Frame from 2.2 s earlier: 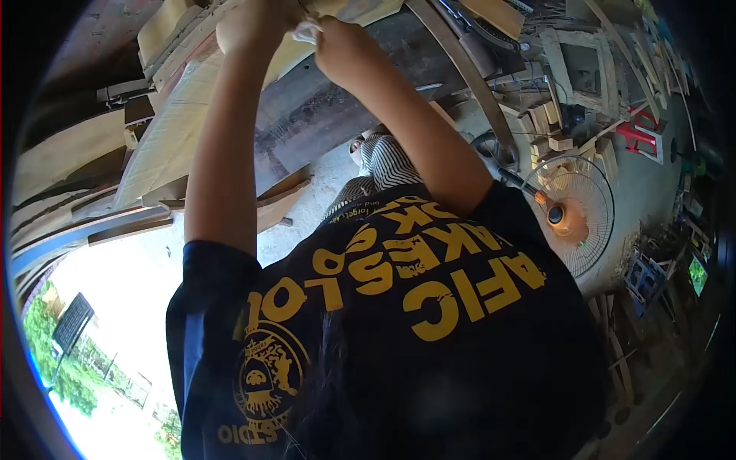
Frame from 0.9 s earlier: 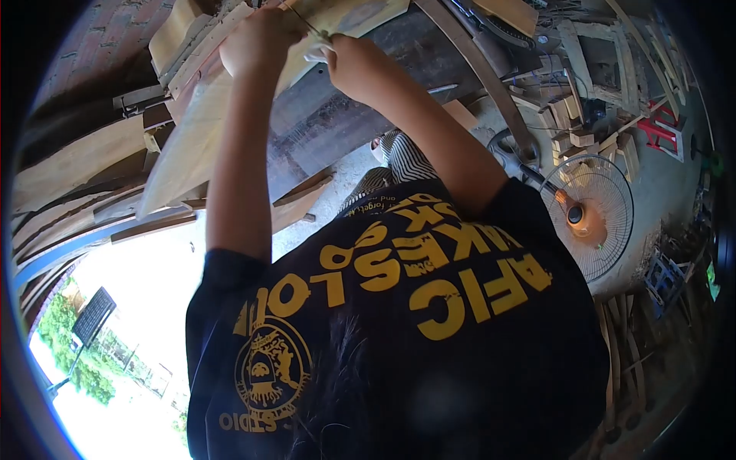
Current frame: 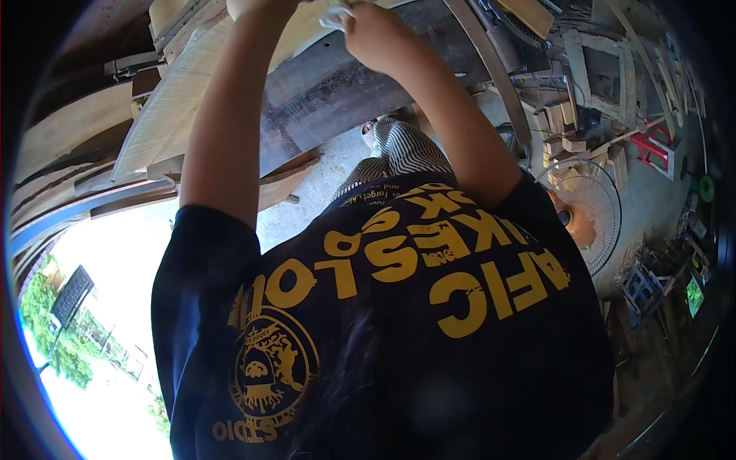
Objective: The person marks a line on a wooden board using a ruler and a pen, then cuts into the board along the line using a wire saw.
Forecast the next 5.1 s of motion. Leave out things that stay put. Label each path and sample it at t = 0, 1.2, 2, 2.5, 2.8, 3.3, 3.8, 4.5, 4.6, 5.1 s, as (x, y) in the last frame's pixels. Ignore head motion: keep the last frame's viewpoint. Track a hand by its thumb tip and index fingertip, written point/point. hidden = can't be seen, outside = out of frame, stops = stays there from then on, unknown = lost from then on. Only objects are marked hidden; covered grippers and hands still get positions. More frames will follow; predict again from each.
light wooden board with dark knot: (213, 75) (225, 85) (259, 44) (272, 10) (281, 7) (295, 15) (300, 13) (298, 14) (303, 14) (308, 25)
metal saw blade with cloth-wrapped handle: (333, 7) (340, 2) (366, 23) (342, 15) (331, 14) (315, 36) (319, 53) (306, 39) (324, 31) (422, 6)
right hand: (347, 26)/(352, 29) (346, 30)/(360, 41) (404, 91)/(413, 93) (379, 63)/(387, 59) (368, 54)/(375, 48) (365, 56)/(366, 48) (364, 65)/(364, 53) (362, 60)/(363, 51) (373, 53)/(375, 45) (424, 45)/(439, 39)

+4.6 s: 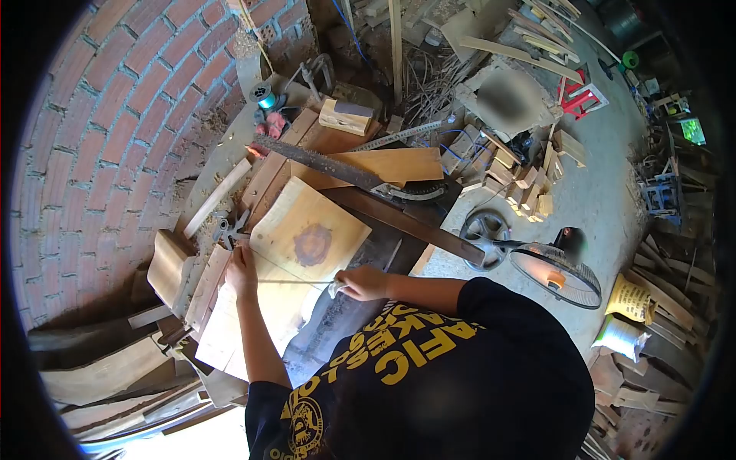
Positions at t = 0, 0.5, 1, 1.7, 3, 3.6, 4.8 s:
light wooden board with dark knot: (278, 282) (290, 298) (290, 322) (328, 333) (327, 335) (322, 324) hidden
metal saw blade with cloth-wrapped handle: (299, 282) (349, 219) (373, 198) (390, 196) (351, 210) (335, 241) (335, 241)
blue pen: (393, 254) (393, 254) (393, 254) (393, 254) (393, 254) (393, 254) (264, 296)
left hand: (246, 247)/(244, 251) (268, 272)/(260, 275) (250, 310)/(249, 313) (302, 301)/(298, 301) (308, 413)/(319, 417) (306, 398)/(305, 415) unknown
right hand: (342, 291)/(339, 284) (369, 260)/(375, 246) (380, 246)/(380, 233) (400, 244)/(400, 233) (374, 237)/(383, 222) (376, 220)/(372, 212) (251, 299)/(248, 295)

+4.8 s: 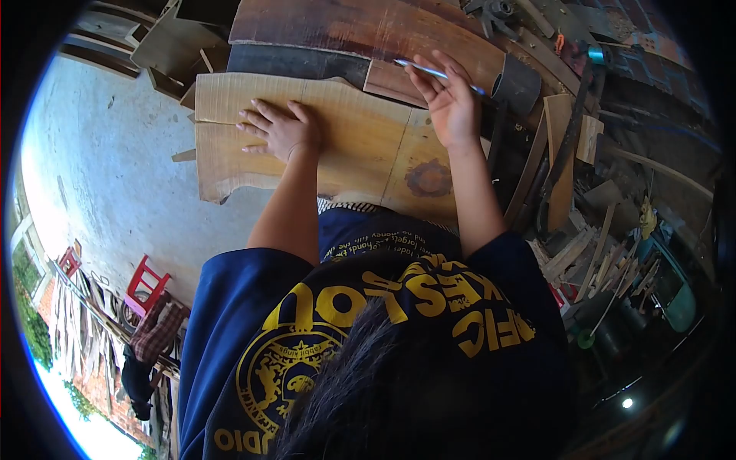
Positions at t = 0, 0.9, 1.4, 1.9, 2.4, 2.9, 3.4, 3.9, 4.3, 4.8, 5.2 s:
light wooden board with dark knot: hidden (329, 142) (336, 143) (343, 144) stops
blue pen: (439, 76) (426, 88) (479, 127) (449, 169) (448, 169) (446, 168) (433, 154) (435, 155) (435, 155) (444, 159) (463, 181)
right hand: (452, 65)/(445, 55) (393, 77)/(397, 76) (460, 96)/(467, 91) (463, 143)/(463, 136) (462, 143)/(461, 138) (463, 143)/(463, 139) (413, 127)/(418, 128) (413, 136)/(419, 137) (412, 136)/(420, 138) (419, 140)/(422, 140) (471, 160)/(475, 151)

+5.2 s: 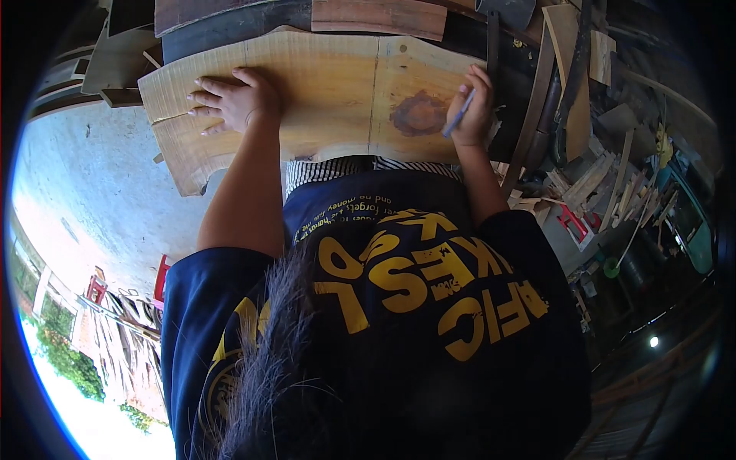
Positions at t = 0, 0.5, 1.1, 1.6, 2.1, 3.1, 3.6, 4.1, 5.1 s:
light wooden board with dark knot: (313, 98) (317, 98) (311, 98) (296, 96) (298, 105) (305, 102) (305, 102) (304, 99) (305, 95)
blue pen: (460, 112) (451, 108) (446, 107) (444, 104) (451, 133) stops
right hand: (465, 85)/(468, 74) (462, 85)/(467, 69) (456, 88)/(456, 66) (458, 89)/(457, 67) (459, 114)/(461, 101) (462, 114)/(471, 97) stops

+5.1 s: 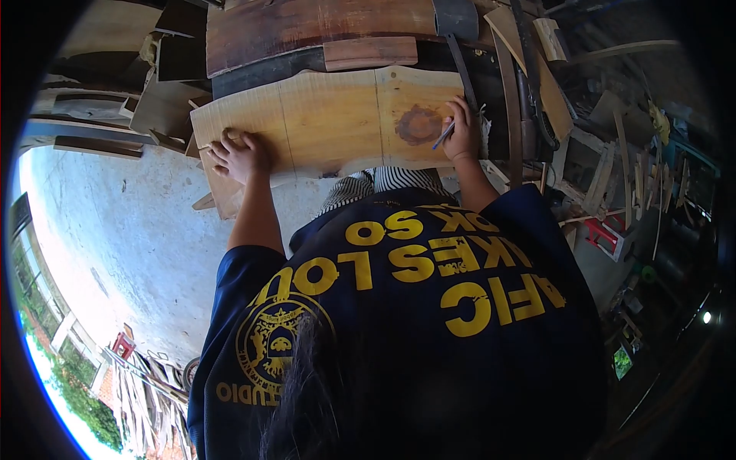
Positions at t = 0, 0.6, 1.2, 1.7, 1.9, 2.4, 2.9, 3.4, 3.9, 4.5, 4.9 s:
metal saw blade with cloth-wrapped handle: (462, 74) (462, 74) (462, 74) (462, 74) (462, 74) (462, 74) (462, 74) (462, 74) (462, 74) (458, 77) (438, 83)
right hand: (452, 118)/(450, 103) (452, 118)/(450, 104) (452, 118)/(450, 103) (453, 117)/(451, 103) (453, 116)/(451, 103) (452, 118)/(451, 104) (451, 118)/(451, 103) (450, 117)/(451, 104) (459, 119)/(467, 111) (473, 118)/(480, 117) (461, 118)/(464, 113)

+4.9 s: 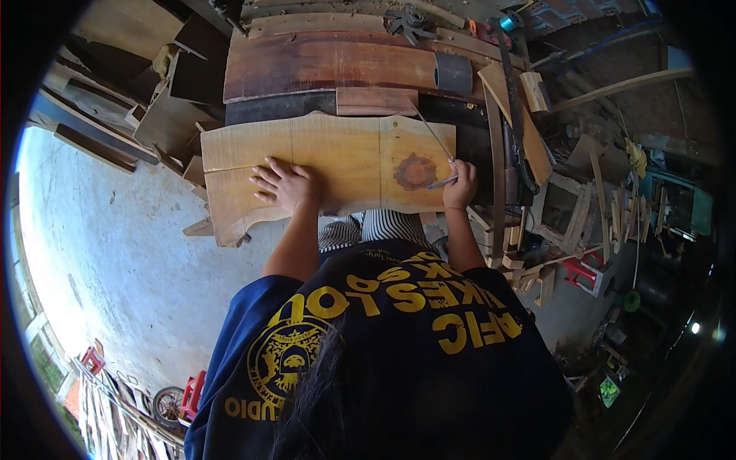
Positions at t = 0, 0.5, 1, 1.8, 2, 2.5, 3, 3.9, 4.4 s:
light wooden board with dark knot: (328, 167) hidden hidden (336, 169) (335, 168) (335, 170) (335, 160) (342, 161) (345, 159)
metal saw blade with cloth-wrapped handle: (432, 133) (433, 134) (381, 159) (373, 159) (377, 156) (376, 160) stops
blue pen: (443, 182) (442, 191) (392, 196) (383, 183) (386, 185) (417, 183) (420, 165) stops
right hand: (452, 167)/(455, 162) (449, 168)/(453, 163) (388, 199)/(389, 202) (372, 192)/(368, 202) (377, 193)/(374, 207) (423, 162)/(426, 157) (435, 148)/(441, 135) stops

